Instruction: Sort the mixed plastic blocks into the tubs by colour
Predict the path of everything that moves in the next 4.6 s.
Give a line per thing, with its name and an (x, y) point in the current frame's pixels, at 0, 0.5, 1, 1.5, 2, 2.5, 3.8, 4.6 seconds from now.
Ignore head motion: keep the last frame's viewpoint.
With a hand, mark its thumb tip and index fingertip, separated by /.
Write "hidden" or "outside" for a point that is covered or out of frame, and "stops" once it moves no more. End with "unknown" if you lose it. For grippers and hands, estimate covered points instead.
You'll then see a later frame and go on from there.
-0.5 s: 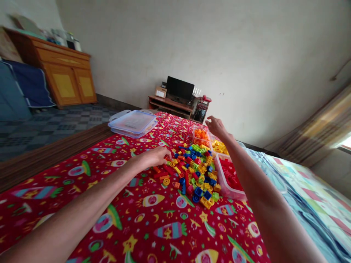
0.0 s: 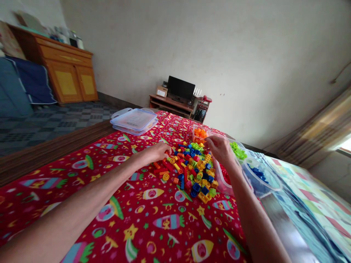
handful of orange blocks: hidden hidden hidden hidden hidden hidden (157, 160) (160, 175)
left hand: (166, 155)/(169, 156) (172, 156)/(173, 156) (169, 153)/(173, 153) (166, 159)/(167, 160) (173, 150)/(173, 149) (178, 152)/(172, 153) (157, 164)/(154, 166) (160, 182)/(158, 182)

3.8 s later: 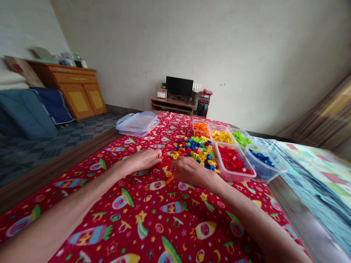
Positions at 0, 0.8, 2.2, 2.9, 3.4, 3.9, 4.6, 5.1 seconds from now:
handful of orange blocks: (160, 156) (162, 168) (194, 151) (189, 146) (188, 142) (190, 143) (189, 152) (200, 135)
left hand: (160, 160)/(158, 162) (163, 175)/(162, 176) (199, 153)/(197, 154) (195, 135)/(194, 140) (189, 138)/(193, 139) (189, 137)/(192, 140) (181, 129)/(184, 131) (182, 148)/(186, 147)
right hand: (177, 171)/(177, 173) (181, 167)/(177, 165) (212, 128)/(209, 125) (191, 141)/(189, 141) (199, 134)/(196, 139) (192, 141)/(188, 142) (187, 142)/(188, 147) (198, 129)/(200, 130)

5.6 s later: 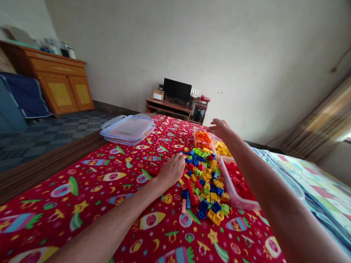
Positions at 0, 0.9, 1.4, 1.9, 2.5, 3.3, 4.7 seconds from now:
left hand: (184, 163)/(188, 161) (183, 167)/(189, 164) (182, 166)/(185, 165) (182, 166)/(184, 164) (182, 162)/(186, 159) (178, 185)/(183, 185) (196, 170)/(202, 169)
right hand: (209, 119)/(212, 120) (198, 187)/(195, 194) (204, 178)/(200, 180) (204, 177)/(201, 182) (184, 193)/(187, 198) (211, 158)/(208, 165) (205, 159)/(200, 168)

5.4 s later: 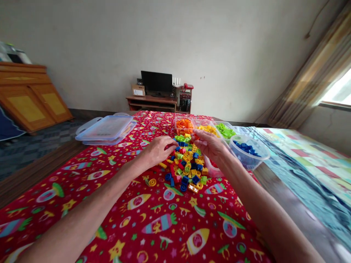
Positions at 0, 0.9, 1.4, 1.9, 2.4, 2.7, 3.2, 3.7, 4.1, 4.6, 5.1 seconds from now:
left hand: (177, 146)/(178, 147) (180, 163)/(178, 165) (165, 154)/(166, 156) (163, 155)/(168, 154) (160, 155)/(165, 151) (165, 151)/(167, 147) (175, 148)/(176, 144) (158, 147)/(161, 149) (158, 149)/(161, 153) (161, 150)/(165, 151) (171, 156)/(171, 155)
right hand: (193, 131)/(195, 131) (195, 132)/(198, 133) (193, 138)/(193, 136) (191, 141)/(191, 138) (185, 145)/(186, 143) (177, 149)/(180, 150) (176, 150)/(182, 156) (184, 118)/(185, 120) (186, 114)/(186, 116) (185, 150)/(181, 151) (181, 156)/(179, 156)

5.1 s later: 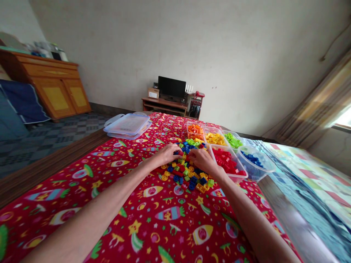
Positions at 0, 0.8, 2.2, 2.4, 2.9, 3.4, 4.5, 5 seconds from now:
small bunch of red blocks: (188, 158) hidden (189, 150) (191, 151) (223, 149) hidden hidden hidden
left hand: (181, 157)/(181, 155) (189, 149)/(189, 141) (187, 148)/(189, 141) (192, 149)/(191, 138) (179, 145)/(182, 145) (177, 159)/(176, 158) (191, 147)/(190, 153) (184, 144)/(182, 148)

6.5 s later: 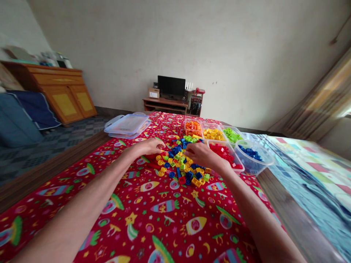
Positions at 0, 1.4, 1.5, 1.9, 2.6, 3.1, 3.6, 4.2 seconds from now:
left hand: (159, 151)/(163, 150) (182, 147)/(181, 141) (184, 146)/(182, 140) (178, 140)/(178, 139) (178, 155)/(182, 155) (177, 163)/(180, 157) (177, 163)/(177, 166) (184, 151)/(185, 150)
right hand: (188, 152)/(188, 155) (181, 140)/(184, 141) (180, 140)/(183, 141) (195, 138)/(195, 142) (209, 140)/(207, 143) (192, 161)/(187, 161) (192, 161)/(187, 162) (187, 151)/(183, 154)

